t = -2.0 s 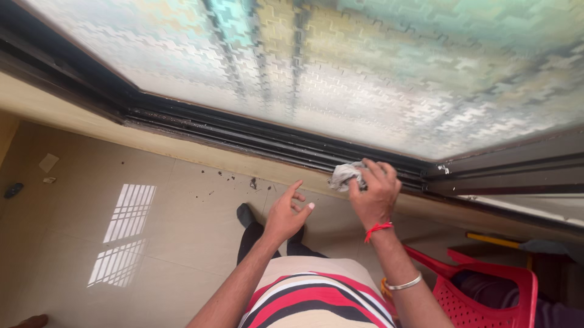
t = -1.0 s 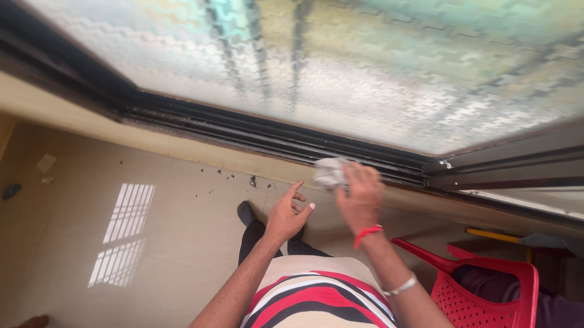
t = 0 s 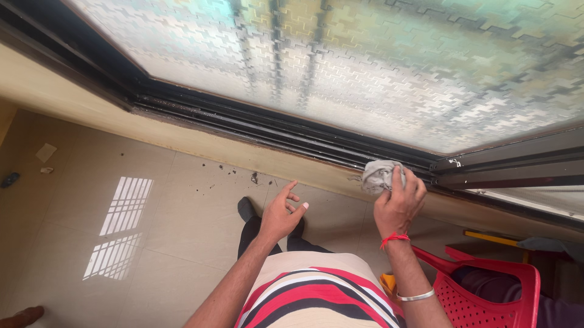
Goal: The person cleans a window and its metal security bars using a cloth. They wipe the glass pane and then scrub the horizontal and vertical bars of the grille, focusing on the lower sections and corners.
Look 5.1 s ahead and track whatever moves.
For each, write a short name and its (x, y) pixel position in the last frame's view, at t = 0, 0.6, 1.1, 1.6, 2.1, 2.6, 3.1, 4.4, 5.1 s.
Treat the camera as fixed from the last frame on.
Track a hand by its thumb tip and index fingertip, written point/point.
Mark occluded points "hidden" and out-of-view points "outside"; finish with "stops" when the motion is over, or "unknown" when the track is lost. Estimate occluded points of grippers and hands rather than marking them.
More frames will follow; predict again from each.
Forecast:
crumpled grey cloth: (380, 176) (314, 158) (309, 95) outside outside hidden hidden hidden hidden
left hand: (305, 207)/(294, 182) (317, 195)/(306, 166) (308, 104)/(290, 71) outside outside unknown
right hand: (389, 191)/(396, 168) (325, 169)/(327, 147) (341, 141)/(321, 102) (316, 129)/(320, 111) outside unknown

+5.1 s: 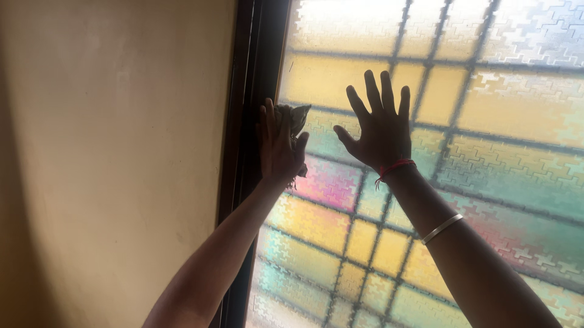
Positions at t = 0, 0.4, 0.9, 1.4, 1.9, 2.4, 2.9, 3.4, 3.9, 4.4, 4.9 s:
crumpled grey cloth: (292, 128) (301, 121) (294, 100) (305, 82) (293, 37) (317, 27) (349, 12) outside outside outside outside
left hand: (309, 134)/(287, 103) (312, 133)/(307, 105) (303, 116)/(299, 85) (313, 93)/(318, 76) (304, 45)/(296, 16) (318, 30)/(328, 10) (348, 18)/(365, 3) outside outside outside outside
right hand: (337, 128)/(351, 88) (333, 121)/(346, 82) (308, 123)/(320, 84) (311, 120)/(323, 82) (314, 99)/(330, 59) (318, 83)/(334, 47) (328, 81)/(343, 46) (333, 61)/(352, 19) (338, 59)/(356, 17) (341, 59)/(358, 21) (344, 62)/(360, 25)

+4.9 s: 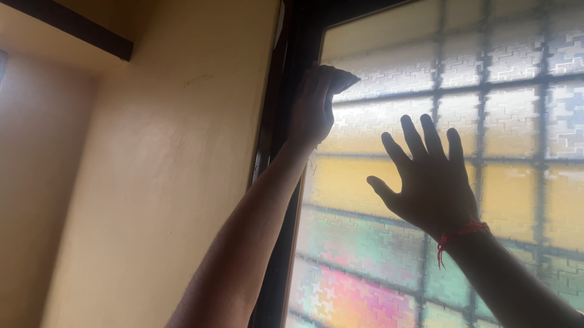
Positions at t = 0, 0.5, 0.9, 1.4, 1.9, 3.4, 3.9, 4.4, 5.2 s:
crumpled grey cloth: (334, 81) (329, 35) (327, 18) (294, 87) (267, 155) outside outside outside outside
frosted glass sliding window pane: (447, 178) (447, 178) (447, 178) (447, 178) (447, 178) (447, 178) outside outside outside
left hand: (332, 83)/(339, 71) (321, 36)/(323, 33) (317, 26)/(322, 23) (293, 98)/(301, 80) (271, 174)/(267, 151) outside outside outside outside
right hand: (372, 180)/(390, 134) (360, 152)/(371, 106) (335, 117)/(346, 75) (319, 137)/(330, 100) (294, 187)/(287, 155) outside/(229, 324) outside/(235, 321) outside outside

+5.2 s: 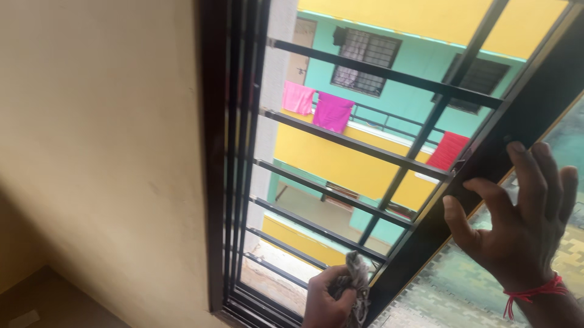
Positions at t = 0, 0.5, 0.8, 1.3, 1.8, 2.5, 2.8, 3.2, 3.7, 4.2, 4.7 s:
crumpled grey cloth: (356, 278) (444, 244) (473, 217) (370, 319) (379, 317) outside outside (381, 289) (384, 295) (354, 287) (302, 257)
frosted glass sliding window pane: (516, 241) outside outside (514, 286) (472, 277) (505, 307) (521, 320) (422, 314) stops
left hand: (350, 288)/(358, 271) (441, 250)/(444, 240) (456, 235)/(465, 222) (370, 324)/(372, 317) (374, 326)/(377, 310) outside outside (379, 307)/(382, 293) (380, 316)/(390, 299) (337, 299)/(348, 283) (289, 267)/(295, 252)
right hand: (454, 202)/(476, 189) (490, 221)/(552, 201) (479, 235)/(549, 219) (451, 271)/(505, 265) (421, 306)/(458, 297) outside outside outside/(408, 327) outside/(393, 305) outside/(355, 291) (287, 304)/(302, 260)

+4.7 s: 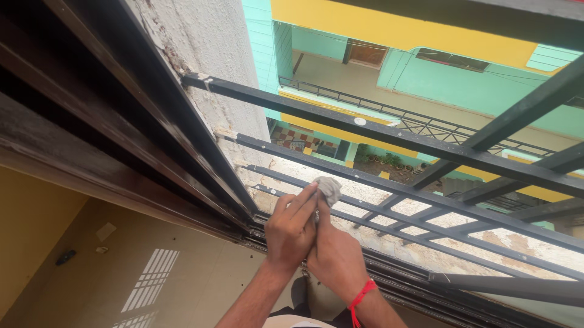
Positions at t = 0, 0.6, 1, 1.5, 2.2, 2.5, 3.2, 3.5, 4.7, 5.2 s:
crumpled grey cloth: (326, 190) (288, 176) (329, 190) (286, 174) (314, 204) (276, 190) (301, 229) (301, 229) (285, 222) (326, 237)
left hand: (311, 209)/(316, 192) (282, 197)/(282, 181) (319, 212)/(322, 193) (274, 195)/(276, 177) (301, 233)/(305, 209) (269, 218)/(268, 197) (299, 253)/(300, 234) (306, 251)/(306, 238) (295, 241)/(293, 231) (336, 257)/(341, 248)
right hand: (315, 244)/(327, 190) (293, 230)/(292, 182) (322, 246)/(334, 189) (282, 227)/(286, 180) (304, 258)/(320, 207) (277, 241)/(280, 192) (303, 273)/(306, 234) (303, 269)/(311, 234) (300, 280)/(307, 248) (342, 277)/(349, 261)

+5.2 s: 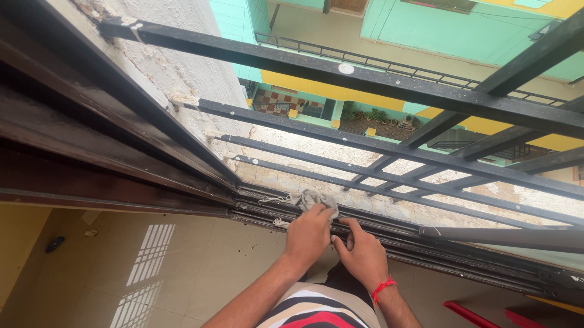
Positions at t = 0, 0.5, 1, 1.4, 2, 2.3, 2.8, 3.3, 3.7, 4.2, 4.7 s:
crumpled grey cloth: (316, 201) (261, 189) (266, 188) (264, 187) (279, 199) (273, 195) outside outside outside outside outside
left hand: (327, 221)/(331, 211) (286, 205)/(279, 193) (282, 203)/(278, 191) (280, 204)/(276, 185) (280, 196)/(279, 185) (283, 182)/(280, 176) (455, 38)/outside unknown
right hand: (334, 239)/(341, 222) (310, 237)/(315, 210) (292, 230)/(291, 195) (294, 229)/(281, 191) (290, 215)/(278, 187) (288, 211)/(278, 179) (394, 122)/(441, 60) (419, 58)/outside (409, 50)/outside (553, 70)/outside outside

